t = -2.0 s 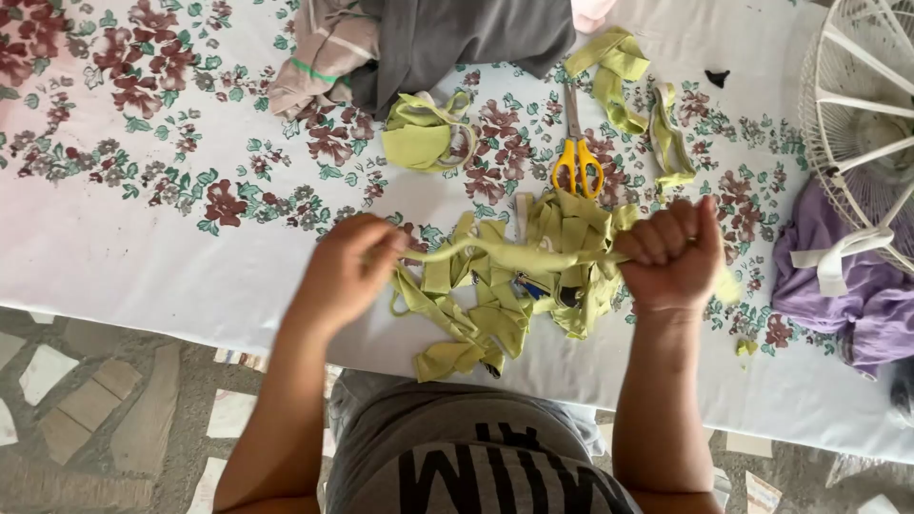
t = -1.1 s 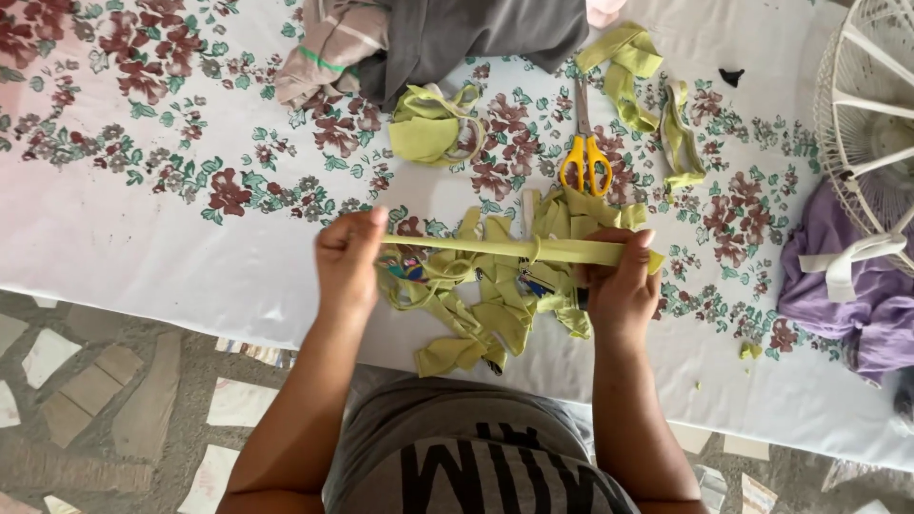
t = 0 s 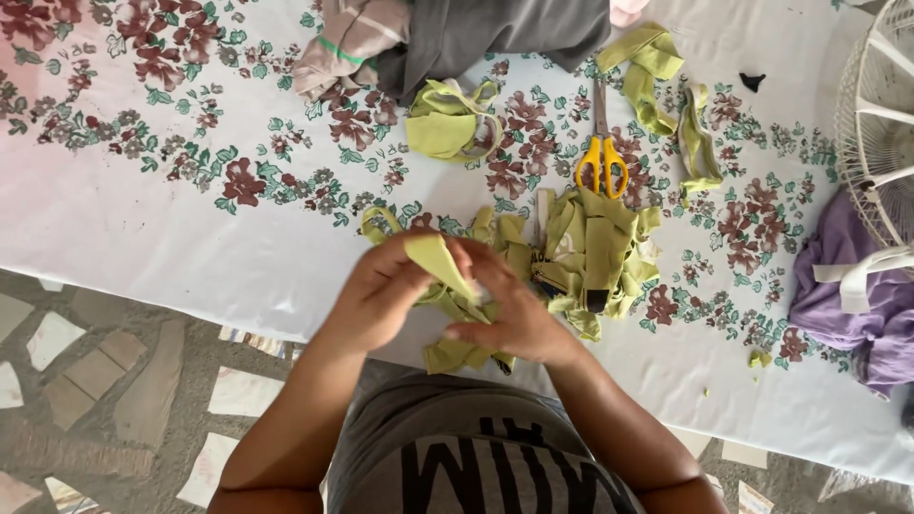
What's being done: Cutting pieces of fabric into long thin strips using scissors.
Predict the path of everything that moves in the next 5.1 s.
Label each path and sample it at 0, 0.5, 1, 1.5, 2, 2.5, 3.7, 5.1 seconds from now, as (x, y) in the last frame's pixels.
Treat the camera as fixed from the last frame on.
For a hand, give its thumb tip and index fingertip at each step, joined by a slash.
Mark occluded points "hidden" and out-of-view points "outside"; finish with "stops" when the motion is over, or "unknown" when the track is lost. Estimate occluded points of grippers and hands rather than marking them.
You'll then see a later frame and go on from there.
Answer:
yellow-handled scissors: (601, 144) (601, 144) (601, 144) (601, 144) (601, 144) (601, 144) (601, 144) (657, 138)
green fabric strip with blue and yellow print: (450, 274) (475, 265) (487, 227) (433, 307) (469, 308) (491, 315) (507, 275) (524, 253)
left hand: (436, 254)/(471, 255) (207, 181)/(235, 216) (192, 188)/(203, 185) (373, 232)/(380, 207) (443, 303)/(446, 293) (448, 306)/(438, 295) (482, 264)/(485, 246) (541, 277)/(565, 249)
right hand: (444, 330)/(441, 263) (620, 295)/(612, 287) (784, 243)/(769, 231) (482, 329)/(479, 317) (492, 313)/(486, 295) (523, 337)/(530, 310) (530, 308)/(532, 293) (646, 174)/(660, 143)

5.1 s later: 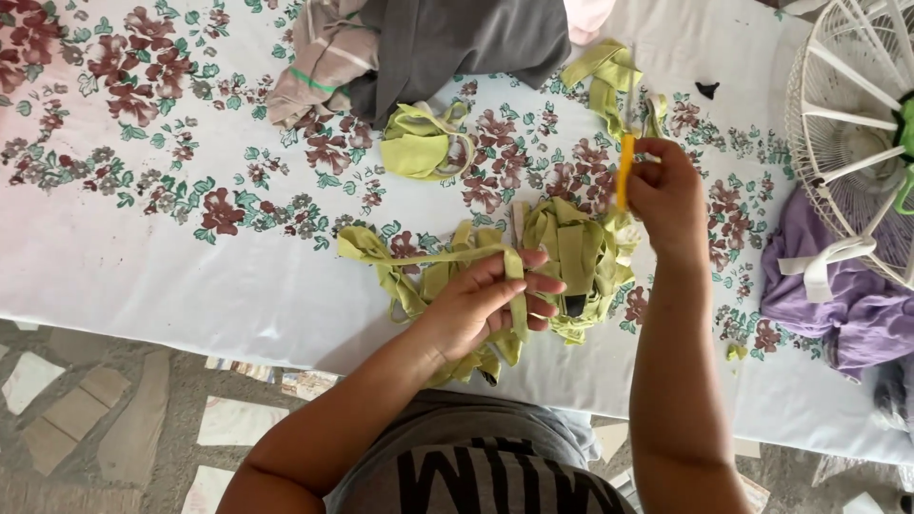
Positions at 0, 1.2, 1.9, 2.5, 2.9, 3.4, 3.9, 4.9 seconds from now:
yellow-handled scissors: (627, 143) (633, 149) (583, 279) (546, 291) (540, 284) (540, 283) (538, 288) (536, 291)
green fabric strip with blue and yellow print: (507, 260) (556, 248) (545, 240) (528, 227) (526, 227) (515, 220) stops
left hand: (525, 282)/(546, 253) (541, 283)/(544, 268) (534, 268)/(544, 214) (525, 259)/(528, 203) (526, 256)/(525, 203) (522, 252)/(517, 203) (518, 252)/(518, 209) (515, 264)/(513, 218)
right hand: (620, 177)/(632, 147) (567, 202)/(583, 142) (551, 331)/(554, 272) (520, 333)/(548, 271) (510, 321)/(541, 264) (513, 316)/(541, 270) stops

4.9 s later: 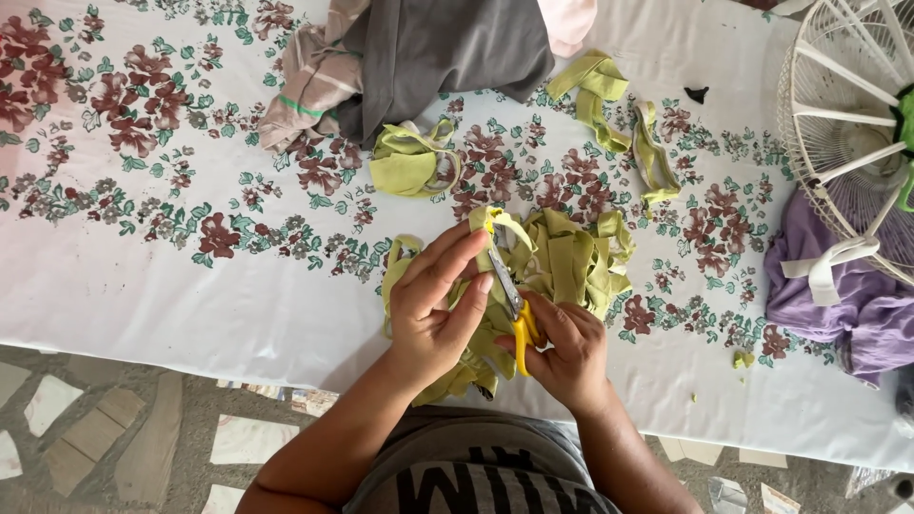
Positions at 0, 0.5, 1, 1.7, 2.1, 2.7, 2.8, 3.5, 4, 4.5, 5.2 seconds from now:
yellow-handled scissors: (516, 306) (515, 307) (515, 303) (544, 156) (541, 178) stops
green fabric strip with blue and yellow print: (488, 240) (485, 242) (488, 243) (486, 246) (502, 279) (504, 303) (507, 303) (488, 342) (411, 284) (354, 329) (440, 303)
green fabric strip with black and orange lettering: (564, 264) (564, 264) (564, 264) (564, 264) (564, 264) (564, 264) (564, 264) (564, 264) (564, 264) (564, 264) (568, 298)
left hand: (490, 280)/(481, 236) (491, 285)/(478, 235) (495, 287)/(481, 235) (498, 291)/(472, 218) (499, 330)/(501, 251) (430, 335)/(464, 279) (435, 329)/(467, 295) (473, 351)/(464, 342) (277, 240)/(311, 265) (234, 286)/(295, 278) (547, 363)/(554, 316)
right hand: (497, 334)/(519, 289) (494, 334)/(520, 289) (498, 332)/(520, 293) (553, 186)/(568, 171) (547, 218)/(534, 201) (570, 291)/(565, 279) (580, 290)/(573, 282) (496, 353)/(490, 329) (525, 349)/(518, 338) (513, 316)/(511, 313) (562, 332)/(573, 332)

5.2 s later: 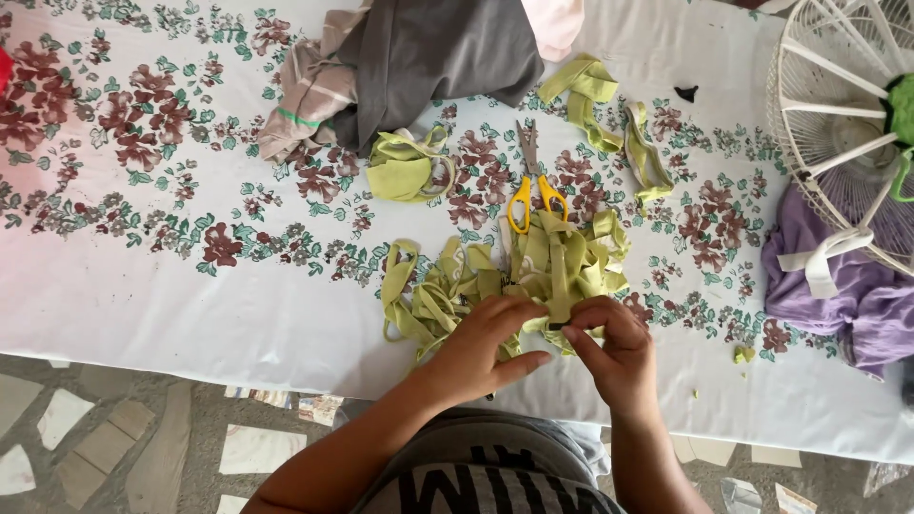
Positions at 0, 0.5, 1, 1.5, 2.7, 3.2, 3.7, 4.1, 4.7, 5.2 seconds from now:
green fabric strip with black and orange lettering: (558, 293) (545, 301) (477, 336) (455, 362) (500, 309) (478, 309) (467, 288) (510, 319) (503, 309) (501, 321)
left hand: (543, 359)/(549, 313) (521, 324)/(539, 315) (400, 242)/(408, 221) (311, 223)/(318, 208) (448, 323)/(460, 305) (395, 315)/(394, 298) (351, 283)/(356, 278) (507, 335)/(517, 282) (448, 297)/(446, 300) (487, 336)/(498, 310)
right hand: (558, 329)/(569, 329) (507, 361)/(515, 360) (540, 365)/(536, 347) (544, 328)/(533, 301) (569, 323)/(555, 301) (583, 325)/(568, 310) (573, 319)/(567, 285) (559, 317)/(547, 307) (565, 316)/(557, 315) (527, 335)/(513, 317)

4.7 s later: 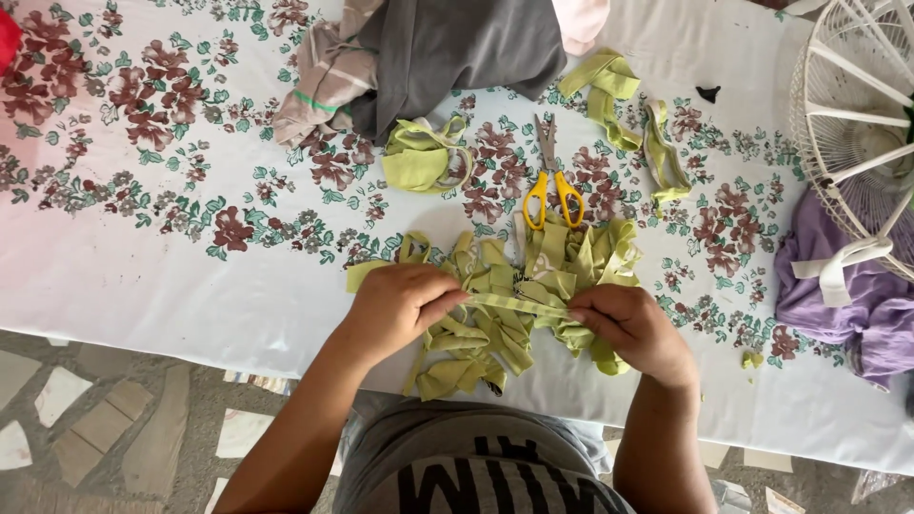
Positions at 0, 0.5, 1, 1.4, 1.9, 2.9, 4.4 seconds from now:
green fabric strip with black and orange lettering: (517, 304) (515, 317) (516, 299) (500, 285) (510, 280) (520, 288) (495, 285)
left hand: (459, 289)/(457, 292) (496, 331)/(508, 306) (432, 296)/(440, 289) (387, 246)/(390, 238) (398, 272)/(397, 269) (470, 359)/(471, 355) (482, 265)/(488, 264)
right hand: (575, 315)/(567, 313) (536, 332)/(522, 313) (600, 308)/(588, 302) (600, 308)/(580, 302) (589, 278)/(574, 281) (570, 306)/(584, 253) (550, 210)/(558, 208)

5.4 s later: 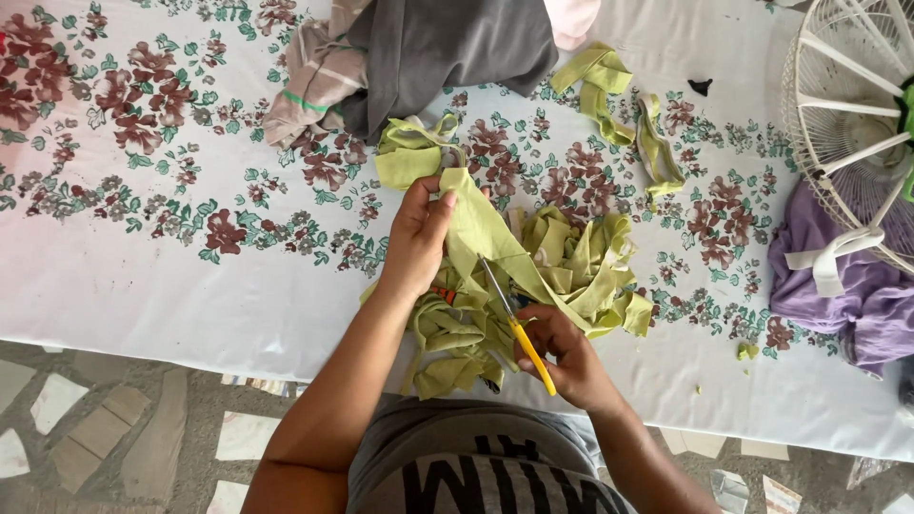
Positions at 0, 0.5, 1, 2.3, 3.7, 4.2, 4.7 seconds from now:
yellow-handled scissors: (513, 321) (510, 317) (501, 313) (496, 302) (505, 305) stops
left hand: (450, 195)/(460, 186) (463, 195)/(473, 183) (457, 195)/(469, 184) (451, 200)/(464, 193) (488, 261)/(482, 169) (495, 269)/(481, 165) (493, 272)/(483, 168)
right hand: (519, 364)/(521, 313) (518, 357)/(518, 310) (507, 351)/(504, 304) (502, 344)/(493, 299) (502, 341)/(503, 299) stops

